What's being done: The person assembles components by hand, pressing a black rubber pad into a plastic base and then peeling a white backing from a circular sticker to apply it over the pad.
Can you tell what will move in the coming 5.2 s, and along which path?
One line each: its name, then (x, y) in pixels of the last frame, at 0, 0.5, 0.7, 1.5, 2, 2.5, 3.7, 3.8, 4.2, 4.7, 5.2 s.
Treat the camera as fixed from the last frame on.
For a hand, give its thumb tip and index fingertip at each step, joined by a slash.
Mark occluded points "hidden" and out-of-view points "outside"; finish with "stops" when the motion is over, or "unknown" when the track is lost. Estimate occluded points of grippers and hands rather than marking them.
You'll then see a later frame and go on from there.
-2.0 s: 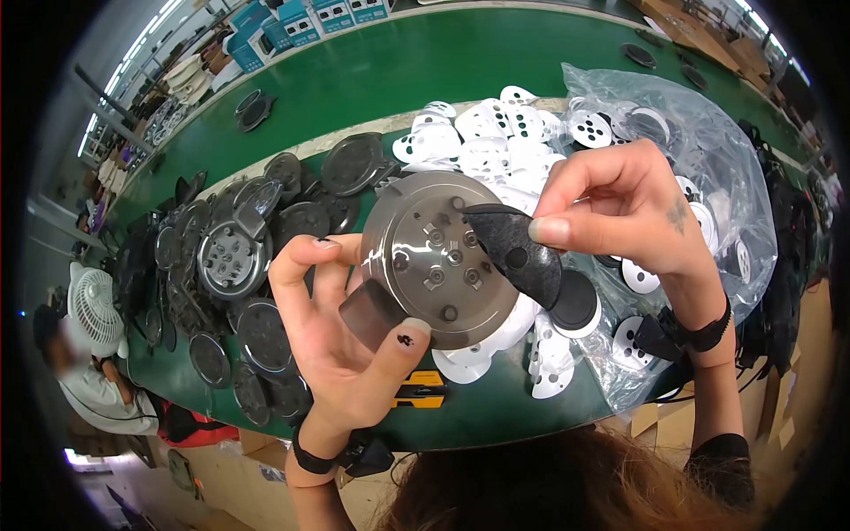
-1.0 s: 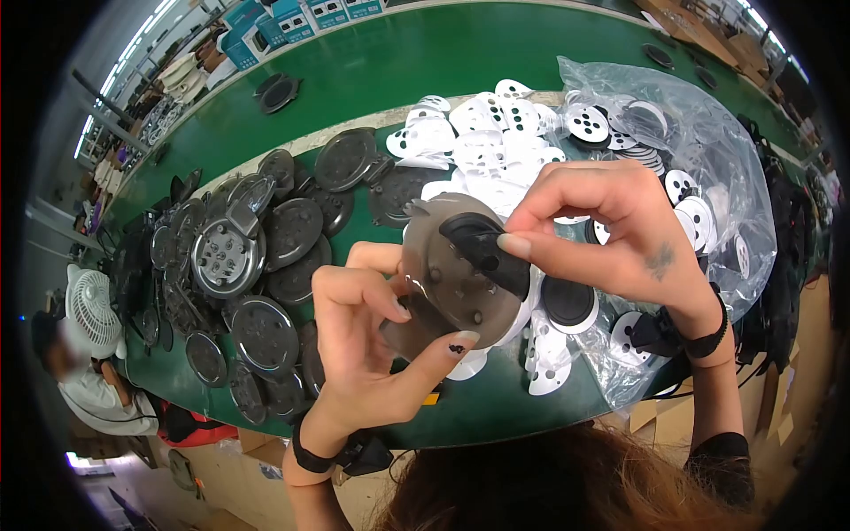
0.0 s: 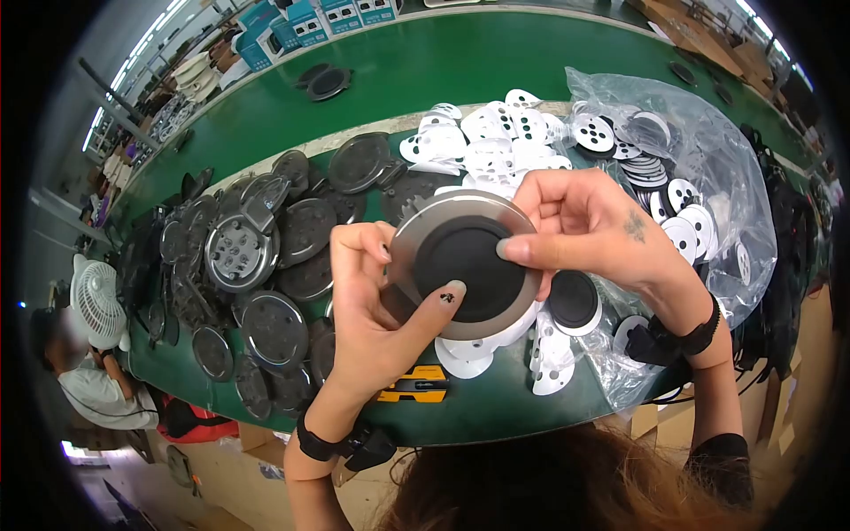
smoky translucent plastic base: (465, 265) (499, 173) (513, 76) (693, 103) stops
round black rubber pad: (469, 271) (500, 170) (515, 72) (693, 101) stops
smoky translucent plastic base: (360, 163) (360, 163) (360, 163) (342, 163) (339, 208) (453, 282) (463, 388) (467, 386) (478, 373) stops
round black rubber pad: (572, 300) (572, 300) (572, 300) (572, 300) (572, 300) (572, 300) (465, 262) (466, 263) (460, 256) (460, 261) (474, 274)
white backing paper with holes: hidden hidden hidden hidden hidden hidden (470, 260) (469, 261) (464, 253) (467, 260) (485, 240)
left hand: (451, 291)/(381, 246) (410, 270)/(359, 200) (401, 261)/(357, 190) (437, 299)/(427, 250) (326, 222)/(285, 182) (374, 237)/(395, 197) (462, 302)/(461, 293) (462, 305)/(459, 293) (469, 300)/(461, 291) (473, 306)/(463, 294) (459, 307)/(446, 295)
right hand: (510, 249)/(507, 244) (534, 151)/(543, 161) (536, 77)/(537, 89) (379, 199)/(360, 145) (412, 173)/(389, 163) (589, 290)/(568, 231) (520, 315)/(516, 286) (519, 315)/(518, 290) (515, 318)/(519, 297) (519, 321)/(525, 297) (535, 290)/(529, 271)

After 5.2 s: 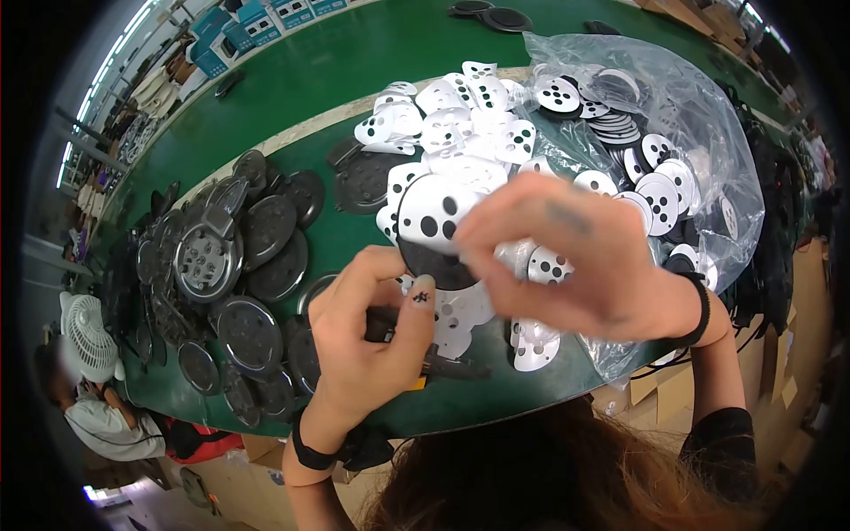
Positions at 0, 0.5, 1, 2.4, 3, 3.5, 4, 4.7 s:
smoky translucent plastic base: (442, 361) (379, 398) (421, 412) (387, 262) (395, 251) (389, 255) (388, 258) (396, 221)
round black rubber pad: (437, 252) (419, 206) (440, 214) (500, 145) (463, 223) (450, 234) (440, 232) (412, 222)
white backing paper with holes: (436, 214) (482, 161) (482, 161) hidden hidden hidden hidden hidden
left hand: (420, 289)/(403, 278) (380, 267)/(386, 258) (411, 270)/(414, 272) (280, 235)/(347, 206) (358, 283)/(351, 200) (395, 296)/(374, 202) (398, 296)/(379, 206) (403, 277)/(355, 191)
right hand: (497, 262)/(485, 241) (503, 156)/(504, 93) (512, 267)/(454, 263) (545, 142)/(522, 120) (513, 223)/(506, 206) (506, 230)/(497, 216) (498, 226)/(489, 213) (469, 289)/(455, 182)

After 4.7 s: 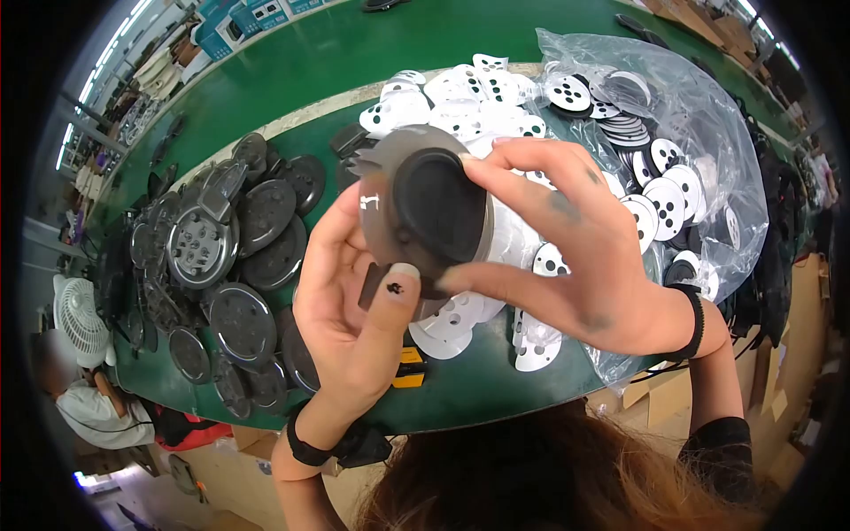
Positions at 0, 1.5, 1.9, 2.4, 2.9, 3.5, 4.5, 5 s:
smoky translucent plastic base: (422, 206) outside stops
round black rubber pad: (441, 207) outside stops
smoky translucent plastic base: (202, 246) (202, 246) (202, 246) (202, 246) (202, 246) (231, 215) (419, 253) (477, 255)
round black rubber pad: (552, 263) (552, 263) (562, 281) (555, 275) (559, 217) (544, 236) (507, 203) (509, 212)
white backing paper with holes: (552, 263) (552, 263) (562, 281) (555, 275) (559, 217) (544, 236) (507, 203) (509, 212)
left hand: (411, 269)/(363, 176) (428, 296)/(405, 217) (349, 313)/(337, 248) (308, 257)/(297, 204) (328, 248)/(318, 201) (289, 220)/(232, 186) (371, 218)/(427, 198) (416, 246)/(417, 215)
right hand: (478, 285)/(471, 172) (545, 163)/(538, 152) (565, 289)/(556, 248) (566, 293)/(553, 254) (556, 213)/(553, 199) (547, 227)/(548, 208) (528, 209)/(522, 200) (525, 198)/(509, 190)

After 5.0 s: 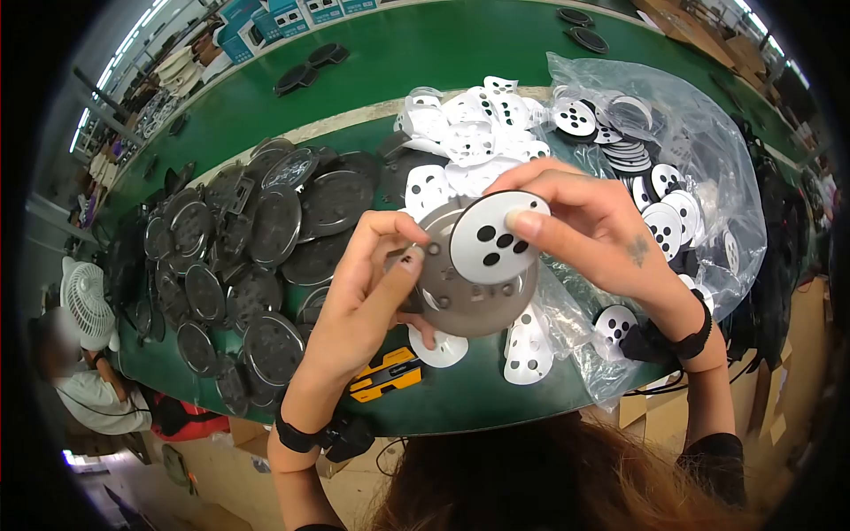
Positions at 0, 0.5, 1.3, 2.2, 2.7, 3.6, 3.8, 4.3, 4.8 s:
smoky translucent plastic base: (474, 272) (480, 310) hidden hidden hidden (423, 319) (423, 320) (420, 316) (426, 324)
round black rubber pad: (499, 238) (477, 245) (477, 259) (475, 263) (472, 260) (462, 261) (467, 263) stops
white backing paper with holes: (499, 238) (477, 245) (477, 259) (475, 263) (472, 260) (462, 261) (467, 263) stops
left hand: (420, 261)/(422, 234) (467, 293)/(477, 290) (470, 318)/(471, 296) (465, 319)/(454, 301) (470, 326)/(459, 299) (444, 323)/(457, 309) (444, 321)/(458, 307) (453, 326)/(461, 306) (456, 332)/(466, 306)
right hand: (519, 223)/(506, 215) (510, 272)/(505, 235) (512, 349)/(505, 310) (510, 353)/(511, 325) (511, 346)/(497, 309) (503, 326)/(508, 301) (508, 319)/(511, 295) (506, 323)/(505, 294) (502, 326)/(511, 299)

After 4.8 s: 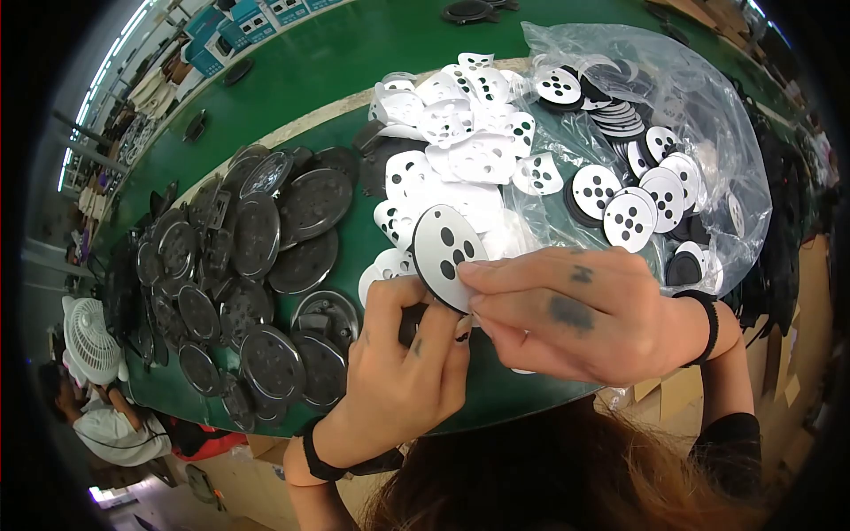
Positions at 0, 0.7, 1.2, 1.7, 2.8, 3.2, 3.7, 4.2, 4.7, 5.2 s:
smoky translucent plastic base: (414, 324) (415, 323) (407, 324) (400, 327) (458, 325) (468, 357) (552, 447) (541, 432) (411, 313) (393, 330)
round black rubber pad: (450, 259) (445, 256) (444, 258) (446, 261) (422, 237) (433, 254) (560, 387) (519, 374) (544, 221) (492, 292)
left hand: (448, 330)/(455, 302) (444, 327)/(457, 302) (441, 331)/(448, 306) (443, 327)/(442, 306) (399, 307)/(404, 321) (388, 309)/(409, 288) (472, 367)/(513, 309) (459, 351)/(507, 320) (370, 339)/(354, 221) (395, 376)/(368, 229)
right hand: (496, 321)/(502, 291) (495, 321)/(499, 291) (507, 322)/(491, 302) (495, 318)/(502, 297) (525, 227)/(513, 173) (529, 240)/(512, 215) (620, 432)/(451, 318) (599, 382)/(462, 275) (578, 209)/(568, 190) (551, 278)/(556, 262)

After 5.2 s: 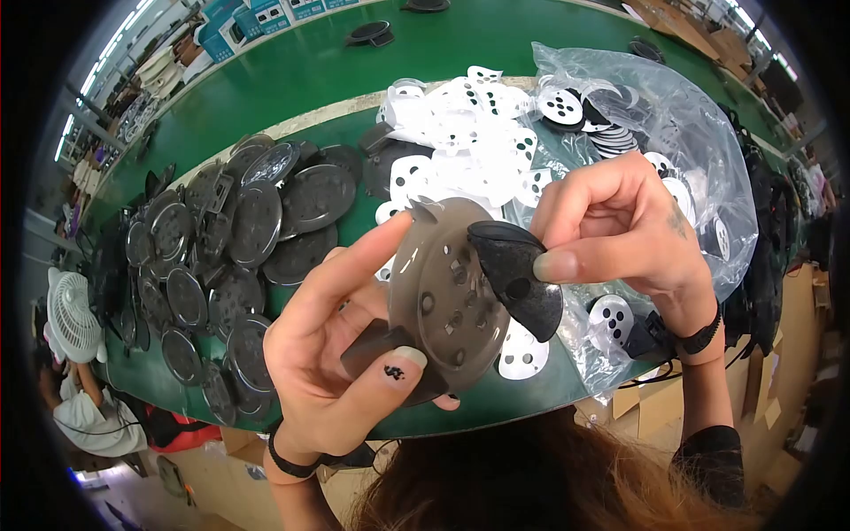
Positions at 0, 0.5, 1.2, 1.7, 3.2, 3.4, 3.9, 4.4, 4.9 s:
smoky translucent plastic base: (445, 295) (451, 294) (460, 275) (466, 241) (463, 26) stops
round black rubber pad: (517, 277) (501, 283) (487, 263) (481, 245) (463, 23) stops
smoky translucent plastic base: (254, 223) (254, 223) (254, 223) (254, 223) (254, 223) (253, 217) (386, 222) (457, 198) (461, 205)
left hand: (419, 355)/(386, 221) (430, 344)/(397, 222) (436, 322)/(399, 210) (433, 301)/(374, 192) (282, 245)/(263, 198) (267, 253)/(252, 208) (305, 272)/(323, 277) (456, 302)/(442, 223) (367, 225)/(432, 195)
right hand: (556, 277)/(561, 263) (543, 286)/(543, 267) (526, 277)/(527, 263) (491, 273)/(501, 168) (480, 108)/(465, 106) (481, 140)/(460, 128) (480, 182)/(444, 177) (538, 167)/(525, 156) (537, 224)/(538, 256)

